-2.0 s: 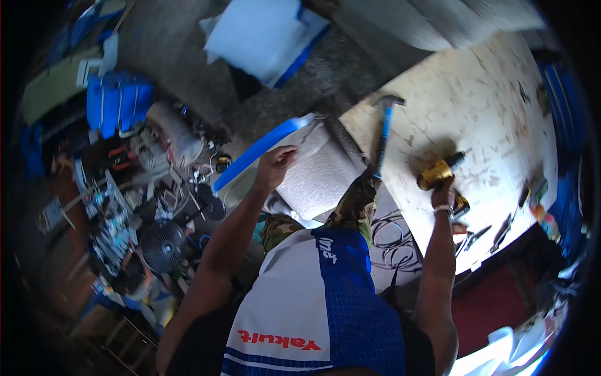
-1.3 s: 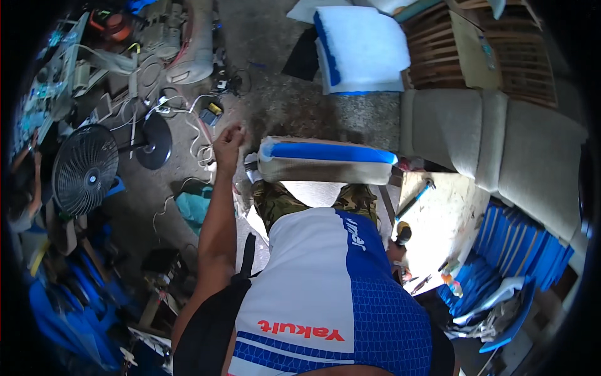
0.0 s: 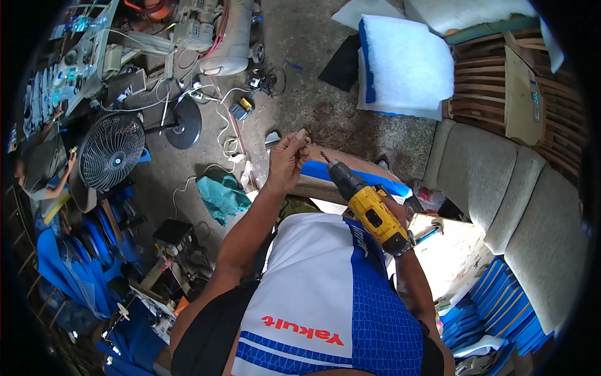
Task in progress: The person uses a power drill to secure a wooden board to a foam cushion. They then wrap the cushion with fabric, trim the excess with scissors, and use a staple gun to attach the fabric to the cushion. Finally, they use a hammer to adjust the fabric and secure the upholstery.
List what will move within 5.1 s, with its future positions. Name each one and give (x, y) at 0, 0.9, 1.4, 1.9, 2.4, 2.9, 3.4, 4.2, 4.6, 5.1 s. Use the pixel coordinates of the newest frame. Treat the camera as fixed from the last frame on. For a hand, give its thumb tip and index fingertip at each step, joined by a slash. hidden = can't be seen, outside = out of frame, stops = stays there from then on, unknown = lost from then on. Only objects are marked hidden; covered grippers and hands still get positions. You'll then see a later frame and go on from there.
yellow and black cordless drill: (374, 212) (361, 250) (324, 114) (289, 88) (283, 92) (279, 100) (289, 102) (297, 106) (408, 134) (423, 265)
black screw: (311, 145) (314, 159) (310, 130) (290, 143) (292, 152) (289, 159) stops
left hand: (299, 135)/(305, 135) (310, 147)/(311, 147) (309, 134)/(313, 133) (297, 147)/(299, 147) (297, 154)/(297, 159) (309, 76)/(313, 77) (316, 84)/(315, 91) (317, 96)/(313, 97) (271, 125)/(269, 125) (308, 135)/(299, 132)
right hand: (363, 217)/(369, 191) (360, 221)/(364, 194) (366, 155)/(365, 139) (325, 120)/(331, 102) (322, 121)/(324, 104) (319, 125)/(322, 107) (319, 129)/(323, 115) (315, 136)/(321, 122) (368, 155)/(379, 160) (414, 274)/(407, 267)

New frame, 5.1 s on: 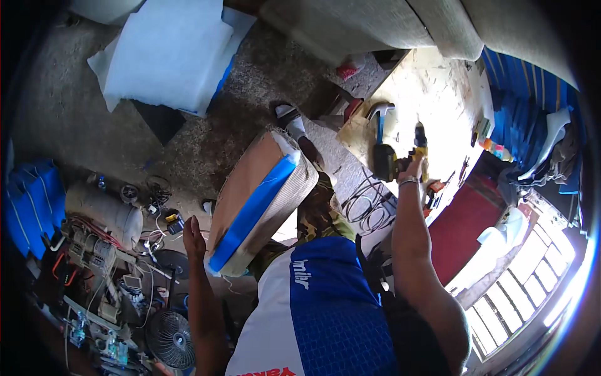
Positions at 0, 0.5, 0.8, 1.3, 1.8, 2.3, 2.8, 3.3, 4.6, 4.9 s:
yellow and black cordless drill: (413, 156) (422, 155) (422, 162) (422, 162) (413, 165) (433, 172) (408, 69) (245, 101) (216, 130) (220, 126)
black screw: hidden (395, 136) (375, 154) (332, 192) hidden hidden hidden (296, 148) (282, 153) (275, 161)
left hand: (194, 218)/(193, 217) (207, 200)/(203, 196) (244, 165)/(241, 157) (328, 198)/(333, 193) (282, 166)/(283, 161) (255, 159)/(257, 157) (284, 156)/(283, 155) (290, 158)/(290, 155) (286, 159)/(287, 157) (274, 158)/(278, 152)
right hand: (423, 153)/(410, 154) (408, 148)/(410, 152) (393, 137)/(396, 139) (336, 199)/(339, 190) (407, 167)/(399, 171) (420, 170)/(420, 174) (397, 95)/(406, 86) (274, 114)/(275, 78) (253, 120)/(236, 94) (256, 114)/(239, 92)

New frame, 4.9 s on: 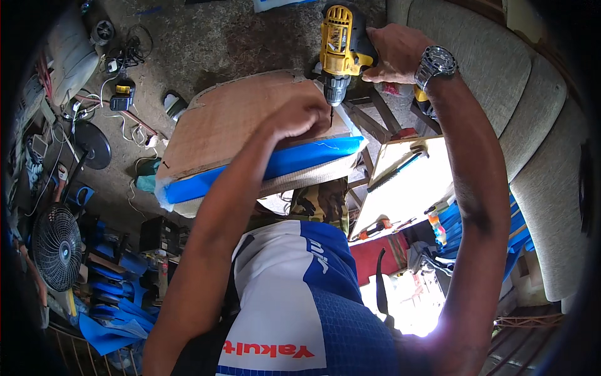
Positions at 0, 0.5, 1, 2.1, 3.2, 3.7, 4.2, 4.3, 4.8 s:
yellow and black cordless drill: (343, 49) (348, 61) (347, 65) (424, 186) stops
blue foam cushion with beige fabric: (277, 167) (277, 167) (277, 167) (277, 167) (209, 189) (242, 175) (241, 179) (239, 180) (244, 184)
left hand: (326, 116)/(329, 113) outside/(353, 1) (360, 1)/(351, 5) (131, 124)/(141, 122) (163, 183)/(162, 172) (163, 173)/(172, 158) (182, 211)/(175, 202) (177, 208)/(169, 197) (187, 183)/(184, 192)
right hand: (372, 74)/(375, 41) (376, 76)/(377, 48) (374, 76)/(376, 48) (425, 186)/(416, 185) (211, 146)/(212, 139) (185, 191)/(179, 175) (208, 218)/(184, 204) (208, 217)/(185, 205) (203, 217)/(183, 206)

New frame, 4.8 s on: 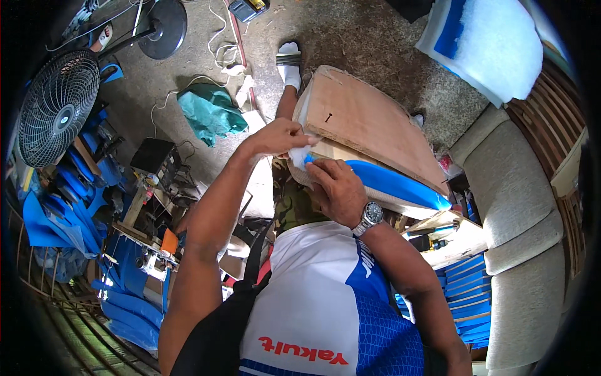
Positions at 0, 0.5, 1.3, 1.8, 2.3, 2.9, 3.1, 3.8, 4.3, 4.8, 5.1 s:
blue foam cushion with beige fabric: (380, 184) (372, 190) (375, 191) (374, 192) (375, 194) (379, 196) (381, 196) (374, 197) (374, 191) (404, 185) (443, 209)
left hand: (315, 145)/(294, 148) (318, 165)/(289, 141) (315, 131)/(303, 110) (295, 98)/(292, 101) (326, 80)/(311, 80) (310, 99)/(305, 89) (313, 92)/(315, 83) (312, 119)/(317, 99) (282, 177)/(281, 152) (394, 182)/(396, 155) (384, 198)/(389, 180)
right hand: (318, 188)/(309, 166) (310, 197)/(301, 180) (320, 195)/(303, 178) (320, 198)/(302, 179) (321, 198)/(301, 179) (324, 197)/(304, 181) (324, 198)/(304, 181) (317, 201)/(303, 178) (316, 197)/(303, 173) (358, 217)/(358, 204) (427, 215)/(432, 209)

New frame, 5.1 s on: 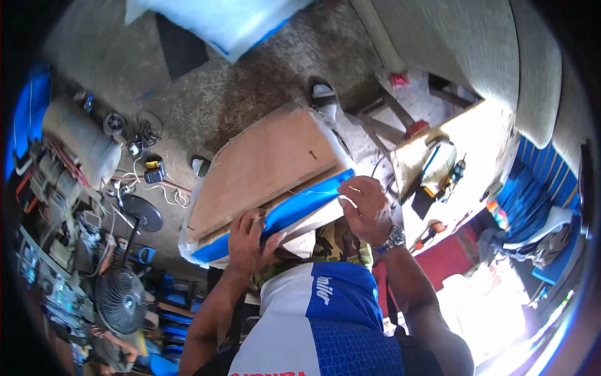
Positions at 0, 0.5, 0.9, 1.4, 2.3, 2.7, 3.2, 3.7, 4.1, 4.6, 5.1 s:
blue foam cushion with beige fabric: (293, 214) (306, 211) (303, 223) (302, 227) (267, 222) (234, 236) (231, 243) (255, 234) (239, 242) (268, 222) (265, 231)
plywood board: (261, 169) (261, 169) (261, 169) (261, 169) (261, 169) (261, 169) (261, 169) (261, 169) (257, 169) (278, 152) (279, 157)
left hand: (278, 234)/(265, 219) (301, 227)/(292, 210) (305, 229)/(296, 213) (307, 230)/(298, 213) (268, 228)/(251, 212) (207, 255)/(201, 251) (204, 258)/(200, 256) (205, 225)/(189, 221) (185, 238)/(185, 228) (212, 187)/(220, 184) (206, 179)/(219, 178)
right hand: (344, 201)/(342, 191) (340, 179)/(334, 174) (322, 148)/(323, 146) (335, 119)/(338, 116) (316, 198)/(318, 179) (248, 233)/(238, 213) (240, 240)/(233, 235) (240, 247)/(233, 243) (223, 232)/(209, 202) (227, 238)/(216, 213) (223, 239)/(218, 214)

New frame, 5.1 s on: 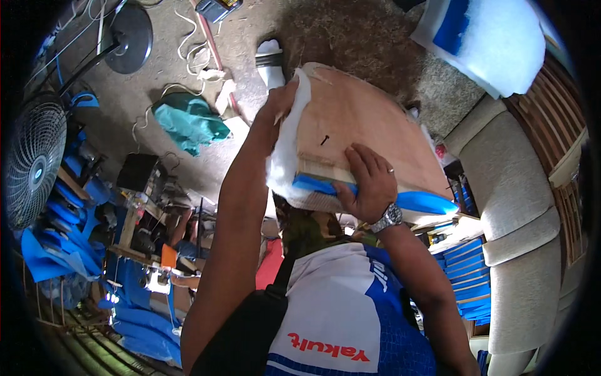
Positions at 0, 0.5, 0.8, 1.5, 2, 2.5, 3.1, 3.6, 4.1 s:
blue foam cushion with beige fabric: (362, 201) (395, 203) (379, 205) (368, 187) (368, 183) (370, 186) (363, 172) (364, 175) (370, 184)
plywood board: (364, 130) (369, 127) (364, 124) (356, 109) (354, 110) (360, 106) (370, 108) (369, 110) (362, 107)
left hand: (294, 79)/(296, 88) (381, 142)/(382, 128) (379, 182)/(385, 165) (390, 158)/(376, 154) (384, 150)/(372, 146) (391, 151)/(372, 146) (382, 118)/(368, 116) (380, 138)/(374, 126) (391, 152)/(375, 143)
right hand: (336, 185)/(349, 153) (341, 196)/(343, 188) (376, 195)/(377, 184) (385, 160)/(386, 149) (377, 156)/(380, 149) (376, 144)/(381, 146) (377, 149)/(381, 145) stops

